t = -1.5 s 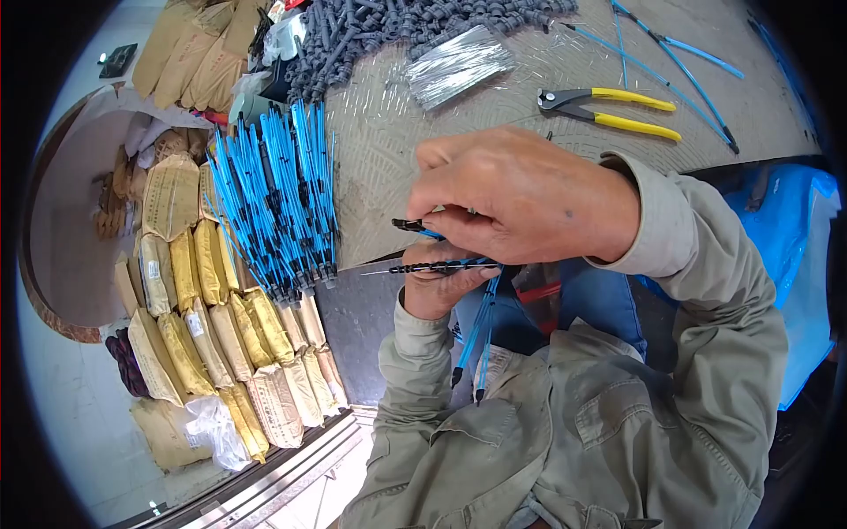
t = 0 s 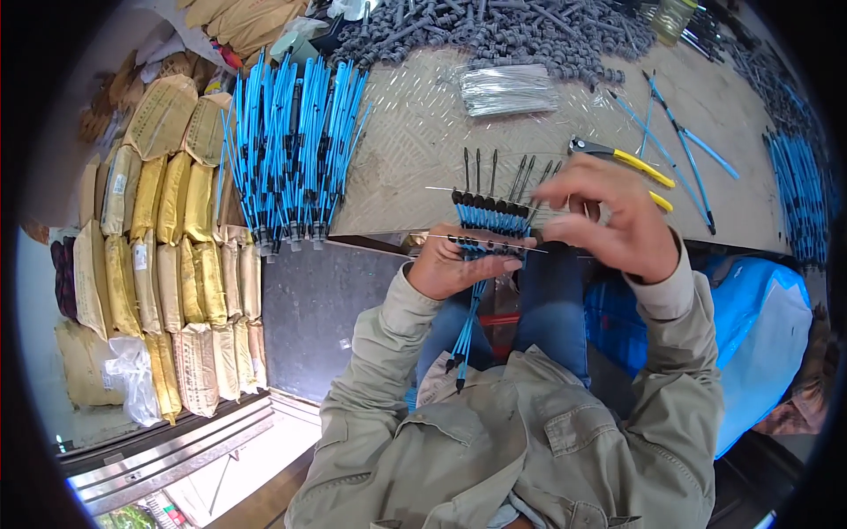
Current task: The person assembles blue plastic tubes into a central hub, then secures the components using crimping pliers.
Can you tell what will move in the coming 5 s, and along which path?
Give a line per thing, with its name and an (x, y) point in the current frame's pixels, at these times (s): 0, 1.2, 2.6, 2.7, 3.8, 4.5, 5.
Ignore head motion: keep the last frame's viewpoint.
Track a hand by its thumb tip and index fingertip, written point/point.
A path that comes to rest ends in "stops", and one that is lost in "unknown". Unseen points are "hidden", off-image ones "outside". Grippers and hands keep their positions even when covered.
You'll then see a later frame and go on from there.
bundle of blue ribs with black joints: (487, 245) (489, 262) (492, 259) (491, 261) (491, 265) (498, 266) (504, 265)
thin metal wire: hidden hidden hidden hidden (518, 157) (518, 157) (501, 156)
left hand: (508, 266)/(523, 243) (494, 315)/(515, 270) (473, 241)/(511, 212) (473, 240)/(511, 212) (470, 244)/(512, 212) (475, 258)/(517, 208) (476, 262)/(520, 208)
right hand: (563, 225)/(548, 193) (494, 219)/(471, 196) (523, 85)/(524, 84) (525, 83)/(525, 83) (557, 161)/(538, 156) (555, 159)/(539, 154) (534, 153)/(524, 150)

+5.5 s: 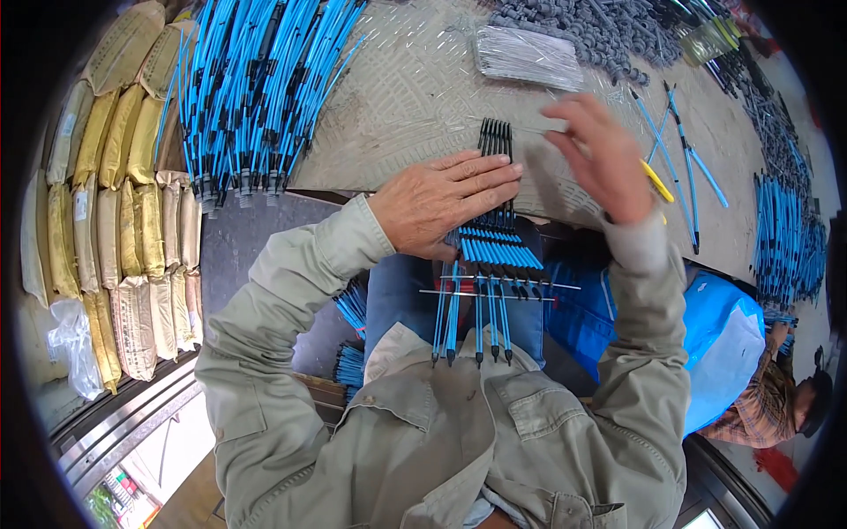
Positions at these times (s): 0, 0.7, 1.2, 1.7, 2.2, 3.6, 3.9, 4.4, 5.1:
bundle of blue ribs with black joints: (490, 246) (474, 263) (497, 217) (490, 243) (549, 293) (540, 325) (535, 343) (539, 346) (542, 346)
gray plastic hub: hidden hidden hidden hidden hidden (503, 244) (520, 283) (525, 279) (535, 282)
left hand: (457, 246)/(516, 186) (491, 240)/(520, 161) (513, 233)/(518, 176) (508, 225)/(507, 174) (539, 321)/(545, 303) (496, 244)/(498, 223) (499, 286)/(504, 270) (509, 281)/(510, 265) (529, 319)/(523, 258)
right hand: (557, 137)/(554, 121) (496, 268)/(499, 247) (602, 254)/(641, 232) (491, 204)/(485, 180) (550, 291)/(539, 263) (532, 315)/(519, 295) (526, 330)/(514, 303) (530, 333)/(524, 294) (535, 332)/(531, 293)

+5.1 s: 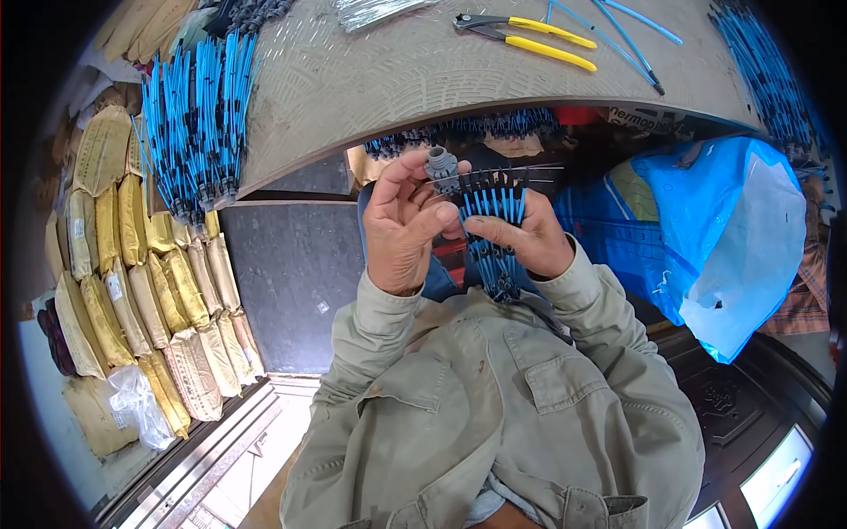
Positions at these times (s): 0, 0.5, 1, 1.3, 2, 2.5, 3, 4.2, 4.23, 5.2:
bundle of blue ribs with black joints: (494, 241) (496, 237) (496, 245) (493, 251) (494, 254) (489, 265) (489, 283) (466, 294) (466, 294) (498, 302)
gray plastic hub: (442, 171) (451, 168) (454, 173) (450, 182) (444, 197) (435, 211) (437, 237) (429, 265) (429, 265) (461, 313)
left hand: (449, 209)/(423, 155) (455, 199)/(434, 151) (458, 209)/(441, 159) (463, 214)/(437, 165) (441, 220)/(429, 175) (430, 233)/(429, 189) (428, 262)/(437, 210) (422, 278)/(442, 248) (422, 279)/(442, 249) (426, 334)/(465, 292)
right hand: (474, 226)/(458, 188) (475, 223)/(465, 199) (475, 229)/(469, 215) (473, 239)/(463, 219) (476, 236)/(473, 206) (469, 247)/(466, 218) (469, 266)/(465, 227) (459, 304)/(461, 257) (458, 307)/(460, 259) (487, 328)/(470, 300)

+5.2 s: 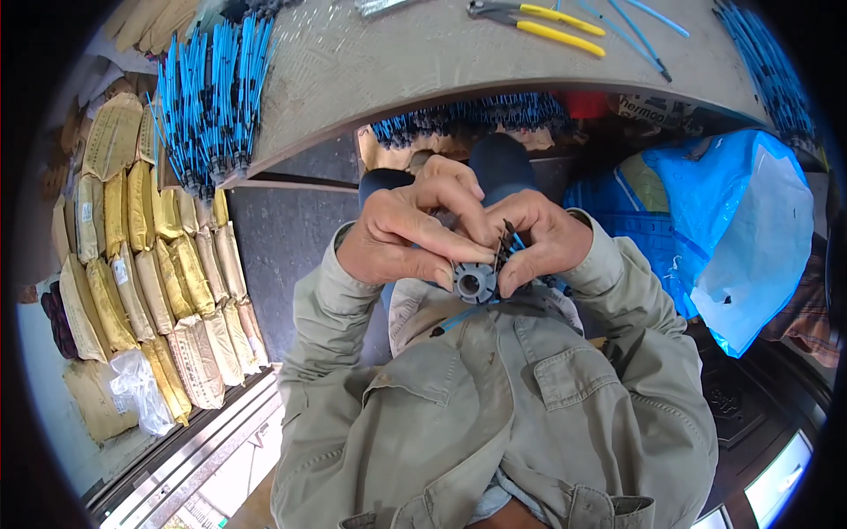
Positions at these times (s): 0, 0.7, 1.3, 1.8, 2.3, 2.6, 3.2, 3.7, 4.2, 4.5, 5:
bundle of blue ribs with black joints: (510, 271) (495, 228) (483, 227) (483, 235) (474, 240) (470, 243) (479, 247) (482, 253) (489, 254) (487, 255) (474, 231)
gray plastic hub: (472, 282) (457, 199) (438, 183) (434, 179) (435, 184) (442, 191) (446, 201) (449, 208) (449, 204) (450, 210) (426, 203)
left hand: (437, 300)/(477, 258) (466, 226)/(463, 177) (446, 196)/(440, 164) (437, 192)/(435, 164) (437, 199)/(431, 167) (449, 208)/(439, 171) (457, 215)/(449, 180) (456, 225)/(450, 185) (462, 223)/(452, 185) (466, 228)/(453, 188) (442, 218)/(436, 184)
right hand: (498, 299)/(481, 272) (461, 225)/(486, 210) (465, 218)/(475, 203) (465, 210)/(463, 200) (470, 215)/(469, 181) (471, 233)/(470, 193) (476, 243)/(475, 207) (475, 244)/(477, 202) (480, 244)/(485, 204) (484, 246)/(482, 210) (471, 239)/(478, 204)

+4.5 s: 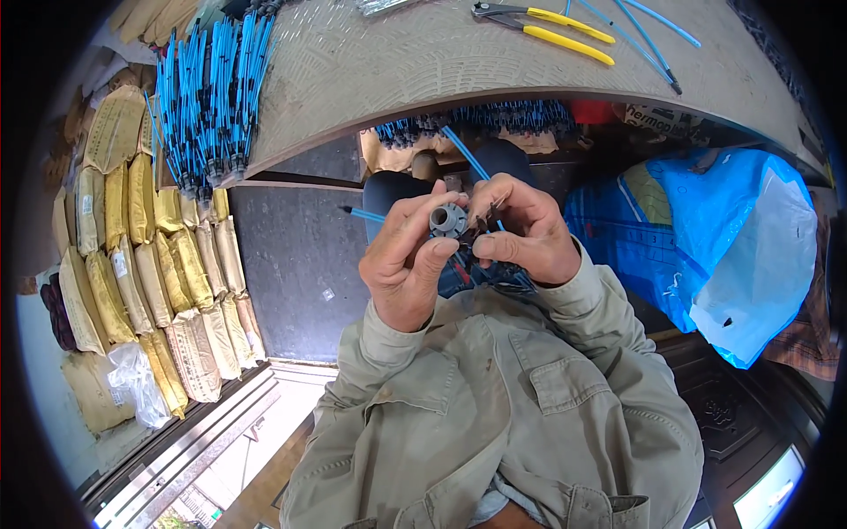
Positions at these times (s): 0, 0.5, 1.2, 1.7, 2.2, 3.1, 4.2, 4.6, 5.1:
bundle of blue ribs with black joints: (484, 268) (472, 241) (471, 241) (465, 239) (464, 244) (457, 237) (459, 252) (474, 256) (487, 265)
gray plastic hub: (447, 221) (423, 212) (427, 205) (421, 208) (422, 214) (424, 201) (411, 232) (422, 244) (438, 257)
left hand: (463, 240)/(452, 197) (439, 229)/(435, 191) (442, 228)/(439, 185) (433, 230)/(430, 186) (426, 231)/(433, 187) (425, 215)/(423, 181) (420, 247)/(424, 206) (455, 238)/(441, 218) (483, 251)/(462, 237)
right hand: (481, 260)/(481, 221) (469, 249)/(477, 214) (479, 237)/(471, 208) (469, 242)/(466, 215) (467, 245)/(468, 219) (480, 227)/(459, 186) (467, 243)/(468, 232) (479, 258)/(481, 247) (504, 255)/(515, 253)

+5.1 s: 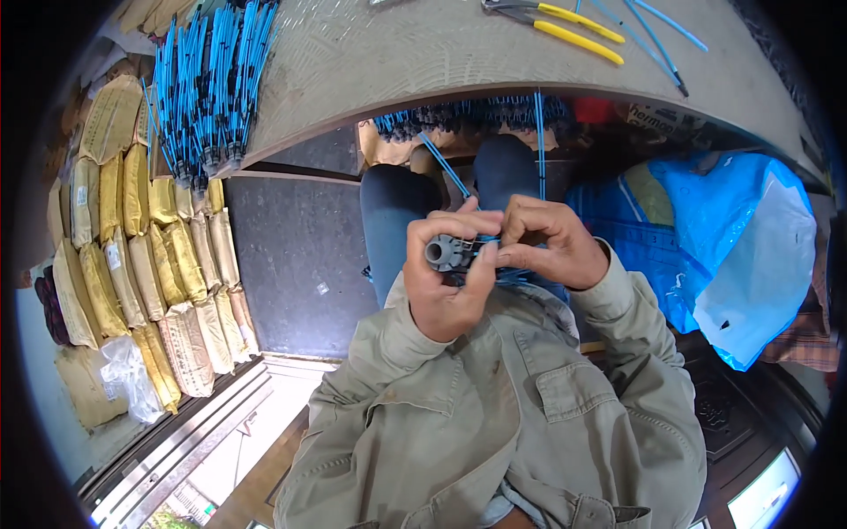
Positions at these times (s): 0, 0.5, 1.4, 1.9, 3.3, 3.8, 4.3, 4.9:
bundle of blue ribs with black joints: (492, 262) (424, 305) (374, 270) (343, 296) (347, 293) (339, 257) (337, 254) hidden
gray plastic hub: (443, 253) (357, 336) (330, 257) (332, 275) (339, 272) (371, 312) (353, 311) (339, 297)
yellow-handled pliers: (547, 20) (547, 20) (529, 11) (400, 217) (382, 201) (437, 298) (431, 308) (440, 290)
left hand: (489, 247)/(469, 232) (411, 314)/(373, 311) (363, 247)/(338, 238) (363, 260)/(329, 252) (363, 261)/(317, 235) (416, 341)/(397, 274) (394, 365)/(390, 285) (382, 348)/(373, 264)
right hand: (509, 252)/(520, 250) (414, 156)/(390, 188) (543, 28)/(561, 17) (454, 203)/(422, 183) (400, 169)/(395, 166) (497, 333)/(491, 303) (484, 291)/(458, 309) (515, 314)/(461, 262)

